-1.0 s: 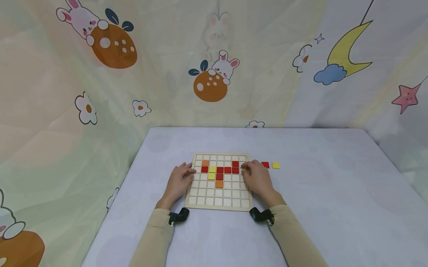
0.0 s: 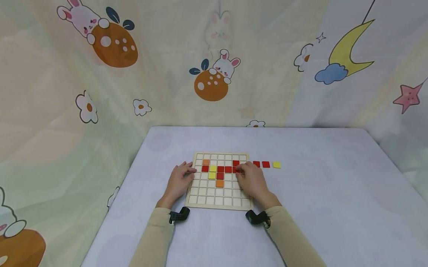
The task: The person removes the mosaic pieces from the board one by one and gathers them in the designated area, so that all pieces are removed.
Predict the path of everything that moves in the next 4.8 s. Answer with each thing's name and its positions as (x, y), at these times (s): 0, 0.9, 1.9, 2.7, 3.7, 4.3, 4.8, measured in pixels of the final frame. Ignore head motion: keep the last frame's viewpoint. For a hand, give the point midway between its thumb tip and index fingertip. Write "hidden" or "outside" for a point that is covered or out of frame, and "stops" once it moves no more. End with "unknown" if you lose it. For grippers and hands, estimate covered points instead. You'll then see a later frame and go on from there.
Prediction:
orange square mosaic tile: (220, 184) (220, 184) (220, 184) (220, 184) (234, 175) (250, 170) (255, 172)
right hand: (238, 173) (232, 177) (220, 185) (219, 186) (233, 176) (251, 170) (257, 173)

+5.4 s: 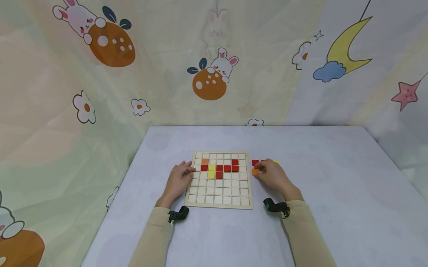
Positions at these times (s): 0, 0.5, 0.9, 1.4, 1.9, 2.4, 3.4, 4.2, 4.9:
right hand: (257, 173) (258, 173) (252, 171) (241, 171) (237, 170) stops

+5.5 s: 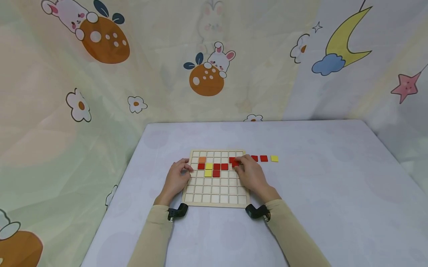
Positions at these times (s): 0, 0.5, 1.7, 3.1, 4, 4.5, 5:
red square mosaic tile: (235, 164) (243, 161) (263, 157) (273, 155) stops
right hand: (236, 164) (244, 161) (265, 157) (277, 155) stops

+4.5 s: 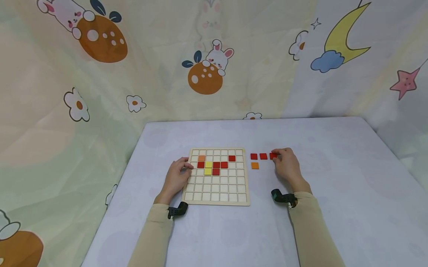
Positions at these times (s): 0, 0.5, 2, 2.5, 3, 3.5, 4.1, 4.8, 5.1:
red square mosaic tile: (273, 155) (273, 156) (286, 157) (285, 156) hidden hidden (285, 157) stops
right hand: (276, 156) (277, 156) (290, 157) (290, 156) (285, 152) (268, 152) (248, 158) (232, 166) (233, 166)

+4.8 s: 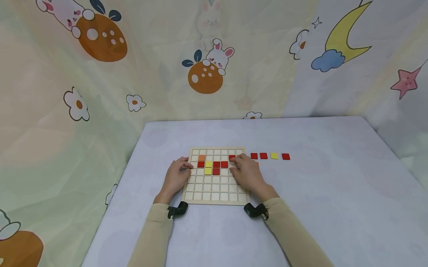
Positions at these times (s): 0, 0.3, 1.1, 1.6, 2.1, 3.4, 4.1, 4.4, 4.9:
red square mosaic tile: (232, 158) (232, 158) (232, 158) (231, 160) (231, 160) (233, 159) (243, 160) (258, 158) (264, 161)
right hand: (232, 166) (233, 165) (237, 162) (234, 160) (232, 161) (233, 160) (245, 162) (257, 160) (266, 163)

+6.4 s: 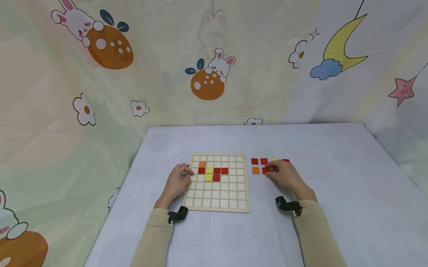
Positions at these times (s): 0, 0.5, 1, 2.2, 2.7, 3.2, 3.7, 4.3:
right hand: (268, 172) (265, 164) (246, 169) (225, 179) (220, 179) stops

